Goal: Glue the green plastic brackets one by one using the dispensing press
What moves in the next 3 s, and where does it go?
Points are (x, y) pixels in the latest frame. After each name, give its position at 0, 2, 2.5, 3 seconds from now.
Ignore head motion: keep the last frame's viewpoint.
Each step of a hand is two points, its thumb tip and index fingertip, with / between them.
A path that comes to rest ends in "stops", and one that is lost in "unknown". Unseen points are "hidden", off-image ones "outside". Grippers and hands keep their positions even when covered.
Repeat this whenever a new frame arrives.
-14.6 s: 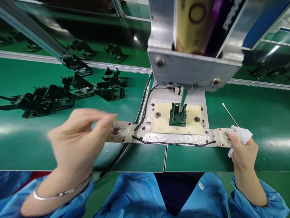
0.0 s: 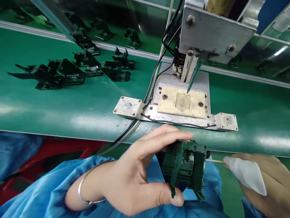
crumpled white wipe: (247, 173) (234, 118) (237, 116) (240, 116)
wooden cotton swab: (216, 161) (230, 98) stops
right hand: (238, 167)/(223, 169) (227, 117)/(225, 118) (232, 114)/(228, 114) (234, 113)/(229, 116)

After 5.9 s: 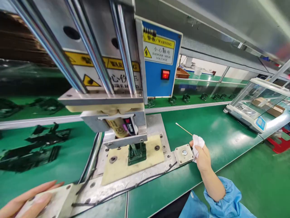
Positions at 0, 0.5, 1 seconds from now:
crumpled white wipe: (198, 144) (202, 148) (202, 146)
right hand: (195, 145)/(192, 144) (198, 153)/(197, 148) (202, 143)/(206, 152)

